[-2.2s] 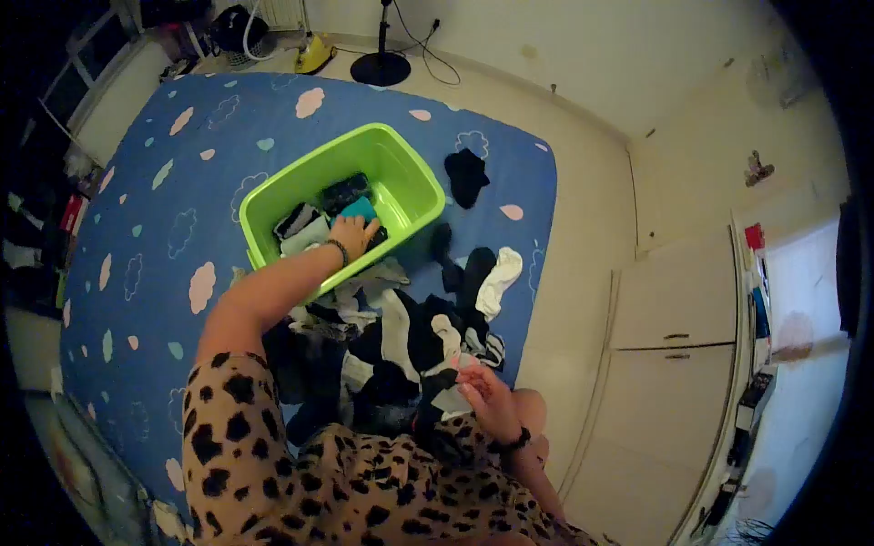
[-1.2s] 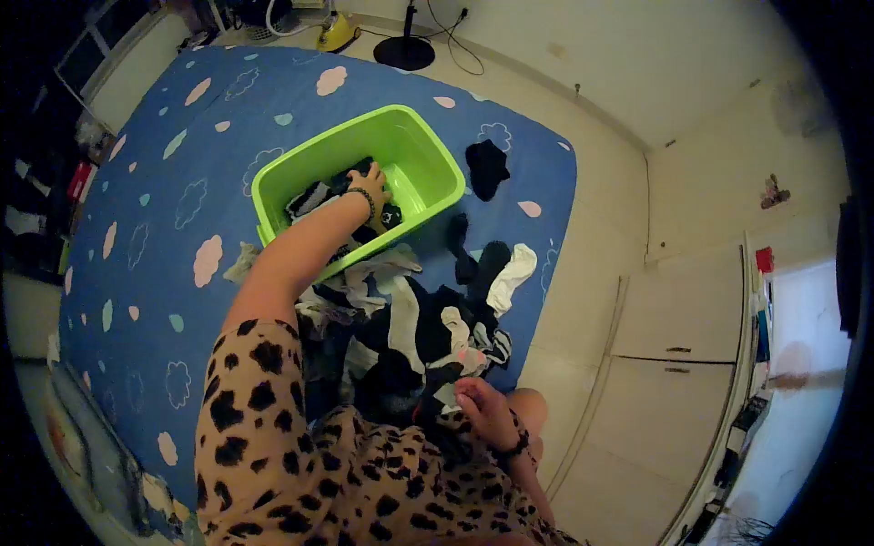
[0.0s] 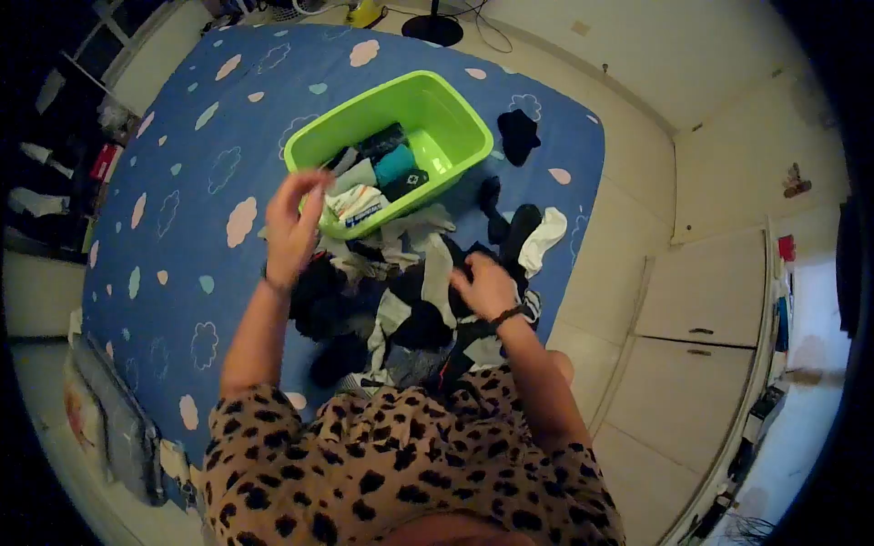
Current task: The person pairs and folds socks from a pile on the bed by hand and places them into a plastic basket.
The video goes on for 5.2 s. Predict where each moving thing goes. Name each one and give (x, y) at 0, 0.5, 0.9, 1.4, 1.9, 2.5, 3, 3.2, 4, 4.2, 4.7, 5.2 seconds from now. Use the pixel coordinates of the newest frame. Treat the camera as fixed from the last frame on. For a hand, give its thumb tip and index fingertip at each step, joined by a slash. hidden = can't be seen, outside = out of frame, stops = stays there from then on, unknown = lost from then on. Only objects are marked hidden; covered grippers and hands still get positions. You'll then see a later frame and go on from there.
pale green ankle sock: (391, 314) (374, 310) (330, 321) (493, 431) (537, 434) (512, 428) (516, 429) (514, 424) (558, 449) (553, 441) (543, 423) (570, 441)
pale green ankle sock: hidden hidden hidden hidden hidden hidden (468, 344) (468, 344) (484, 360) (449, 339) stops
beige sock: (437, 276) (437, 276) (437, 276) (437, 276) (437, 276) (439, 291) (312, 334) stops
gray sock with purple patch: hidden hidden hidden (485, 349) (485, 349) (484, 351) (355, 342) stops
left hand: (325, 191)/(327, 182) (384, 326)/(380, 311) (305, 321)/(313, 299) (494, 420)/(494, 394) (421, 372)/(421, 367) (456, 347)/(466, 335) (310, 356)/(300, 339) (406, 361)/(409, 338) (465, 368)/(468, 350) (495, 402)/(496, 393) (538, 418)/(536, 411) (533, 434)/(556, 422)
right hand: (456, 273)/(472, 266) (495, 335)/(507, 313) (493, 399)/(494, 391) (505, 435)/(501, 428) (553, 433)/(546, 419) (517, 409)/(513, 402) (528, 409)/(515, 406) (527, 405)/(515, 401) (593, 431)/(578, 412) (579, 429)/(568, 412) (533, 431)/(543, 426) (569, 448)/(582, 434)

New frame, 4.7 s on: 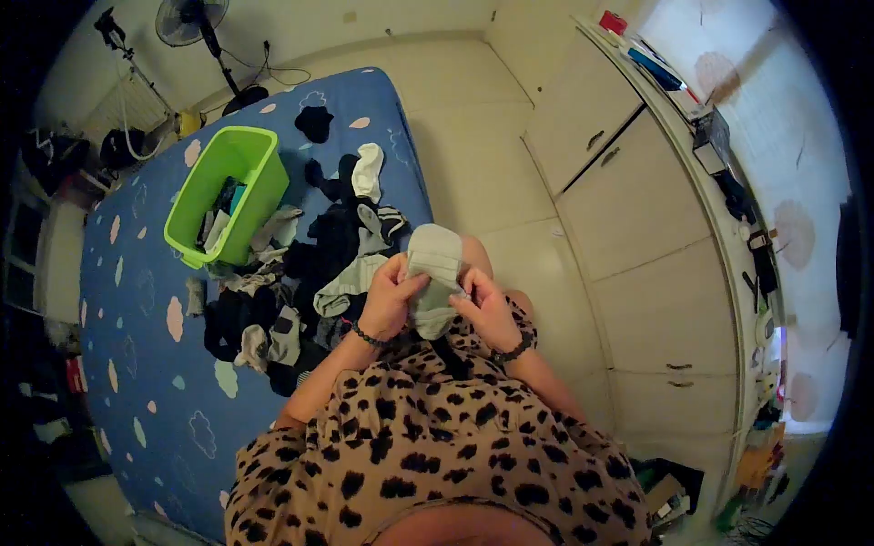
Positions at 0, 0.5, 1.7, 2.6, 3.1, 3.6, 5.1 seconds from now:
pale green ankle sock: (434, 278) (470, 276) (356, 230) (336, 238) (431, 270) (443, 285) (440, 267)
pale green ankle sock: (348, 284) (348, 284) (348, 284) (348, 284) (348, 284) (348, 284) (345, 267)
left hand: (425, 277)/(417, 272) (443, 299)/(457, 273) (365, 247)/(357, 242) (351, 241)/(362, 236) (416, 296)/(431, 299) (430, 326)/(431, 322) (314, 235)/(332, 234)
right hand: (453, 301)/(459, 290) (472, 279)/(475, 258) (391, 248)/(390, 233) (374, 182)/(368, 193) (460, 217)/(459, 226) (463, 233)/(477, 232) (393, 274)/(382, 262)

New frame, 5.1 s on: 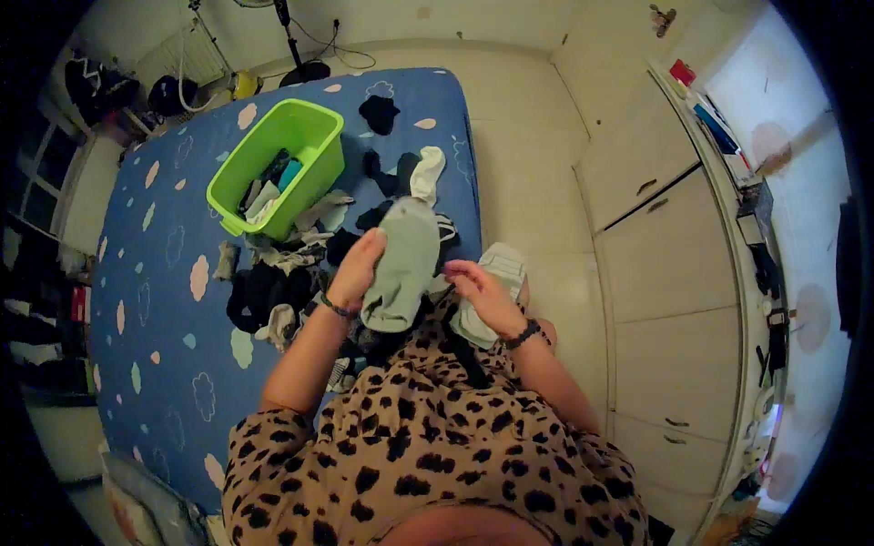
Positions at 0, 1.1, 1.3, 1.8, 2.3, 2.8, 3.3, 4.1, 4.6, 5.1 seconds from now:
pale green ankle sock: (494, 284) (507, 255) (504, 253) (504, 257) (493, 273) (493, 276) (491, 280) (486, 298) (476, 321) (480, 333)
pale green ankle sock: (402, 266) (488, 300) (484, 301) (489, 302) (489, 306) (489, 303) (486, 303) (478, 312) (473, 326) (479, 337)
left hand: (383, 231)/(399, 233) (474, 305)/(472, 303) (469, 306)/(466, 297) (471, 343)/(488, 331) (479, 317)/(484, 306) (473, 324)/(480, 317) (465, 333)/(482, 325) (490, 275)/(489, 261) (481, 300)/(487, 284) (480, 322)/(484, 303)
right hand: (450, 282)/(440, 269) (511, 268)/(510, 266) (509, 267)/(512, 265) (508, 264)/(524, 251) (507, 263)/(508, 252) (509, 267)/(508, 254) (508, 269)/(509, 256) (509, 270)/(512, 265) (499, 294)/(498, 282) (492, 335)/(494, 322)

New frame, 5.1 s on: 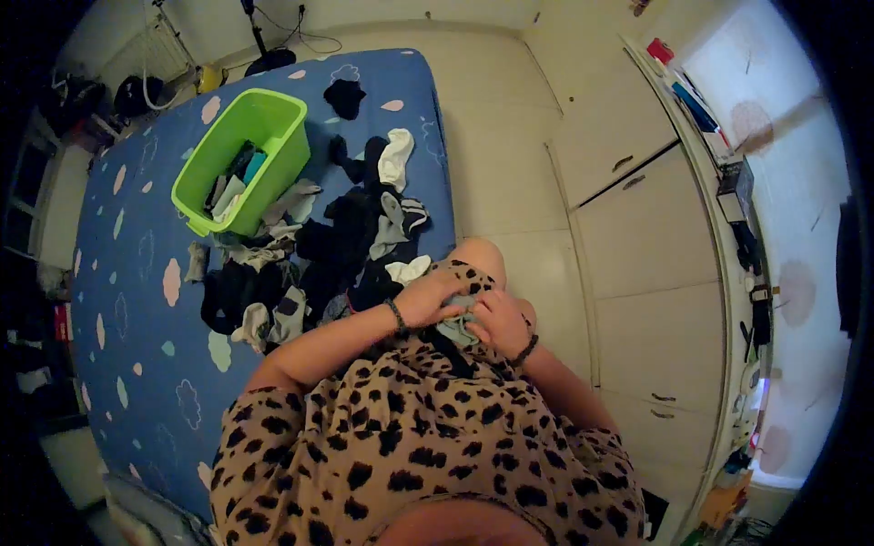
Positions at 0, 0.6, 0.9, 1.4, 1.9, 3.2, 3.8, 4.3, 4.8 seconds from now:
green plastic basket: (240, 161) (240, 161) (240, 161) (240, 161) (259, 162) (260, 167) (233, 138) (241, 143) (241, 145)
pale green ankle sock: (460, 319) (462, 350) (449, 343) (293, 182) (244, 94) (268, 111) (275, 128) (285, 138) (277, 131)
pale green ankle sock: (460, 322) (462, 350) (449, 343) (293, 182) (244, 94) (268, 111) (275, 128) (285, 138) (277, 131)
left hand: (460, 309)/(464, 289) (454, 356)/(466, 332) (465, 344)/(461, 323) (314, 209)/(307, 170) (287, 184)/(295, 182) (267, 100)/(274, 99) (269, 127)/(277, 121) (274, 147)/(286, 133) (283, 148)/(280, 131)
right hand: (473, 321)/(474, 308) (471, 359)/(467, 332) (473, 357)/(462, 321) (369, 235)/(346, 195) (273, 118)/(285, 91) (278, 132)/(294, 114) (275, 143)/(272, 111) (283, 167)/(274, 139) (288, 163)/(276, 138)

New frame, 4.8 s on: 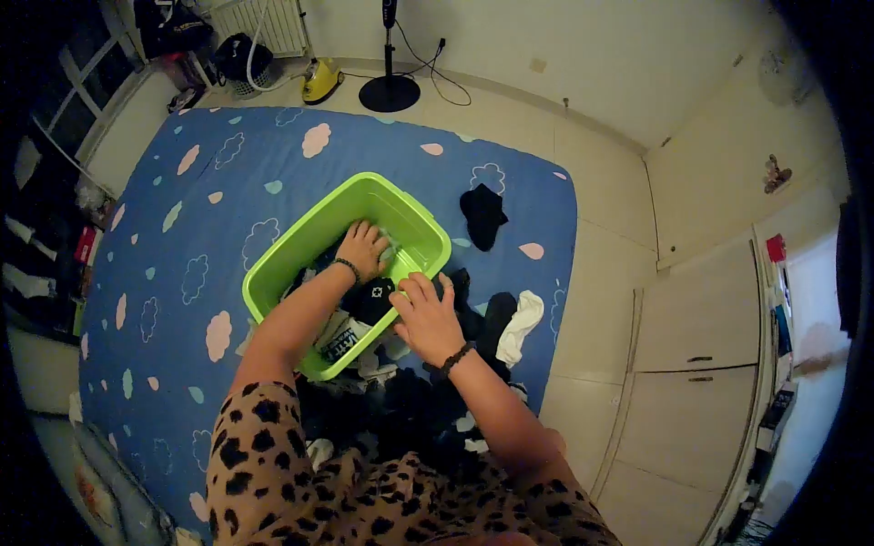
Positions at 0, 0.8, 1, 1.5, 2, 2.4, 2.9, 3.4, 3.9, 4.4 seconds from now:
pale green ankle sock: (386, 250) (383, 226) (385, 230) (384, 238) (384, 233) (382, 235) (358, 236) stops
pale green ankle sock: (386, 250) (383, 226) (385, 230) (384, 238) (384, 233) (382, 235) (358, 236) stops
left hand: (385, 263)/(386, 238) (376, 237)/(373, 213) (373, 235)/(371, 222) (391, 246)/(395, 224) (371, 237)/(367, 229) (380, 257)/(381, 227) (389, 257)/(390, 252) (388, 247)/(385, 241) (367, 227)/(371, 218) (419, 442)/(417, 433)
right hand: (401, 326)/(396, 296) (398, 327)/(394, 299) (399, 325)/(397, 299) (401, 323)/(397, 297) (401, 323)/(397, 297) (400, 319)/(395, 296) (403, 318)/(396, 295) (405, 305)/(399, 292) (514, 385)/(518, 375) (486, 427)/(493, 405)

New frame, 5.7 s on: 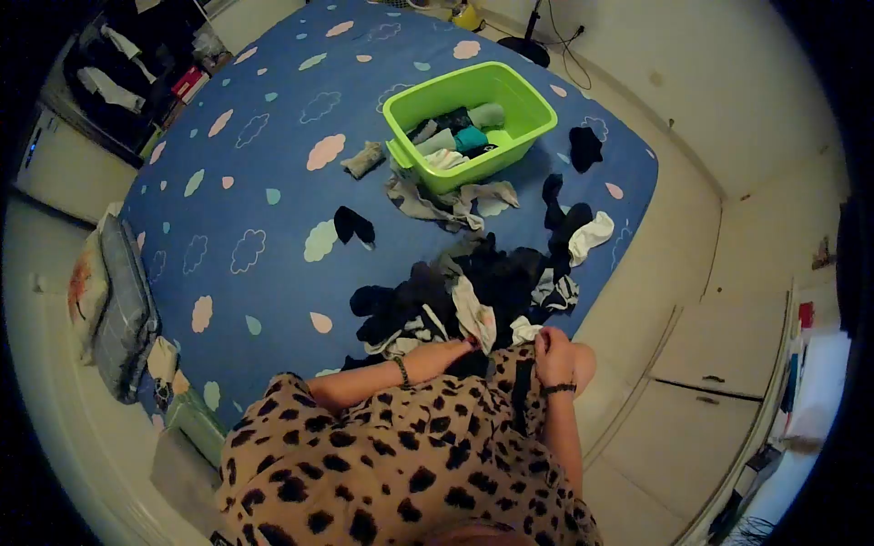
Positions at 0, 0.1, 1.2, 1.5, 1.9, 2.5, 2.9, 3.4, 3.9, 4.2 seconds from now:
gray sock with dark heel: (414, 202) (414, 202) (518, 322) (565, 355) (548, 371) (541, 371) (541, 364) (534, 367) stops
left hand: (447, 370)/(471, 341) (462, 361)/(474, 340) (505, 283)/(524, 291) (540, 302)/(539, 291) (540, 386)/(545, 369) (535, 387)/(526, 377) (524, 364)/(518, 361) (526, 378)/(532, 358) (519, 362)/(526, 348) (515, 381)/(525, 366)
right hand: (541, 336)/(545, 332) (542, 339)/(546, 335) (510, 348)/(510, 330) (557, 380)/(553, 379) (546, 393)/(554, 380) (531, 386)/(540, 375) (565, 379)/(556, 367) (538, 372)/(548, 360) (537, 377)/(537, 368) (543, 375)/(543, 370)

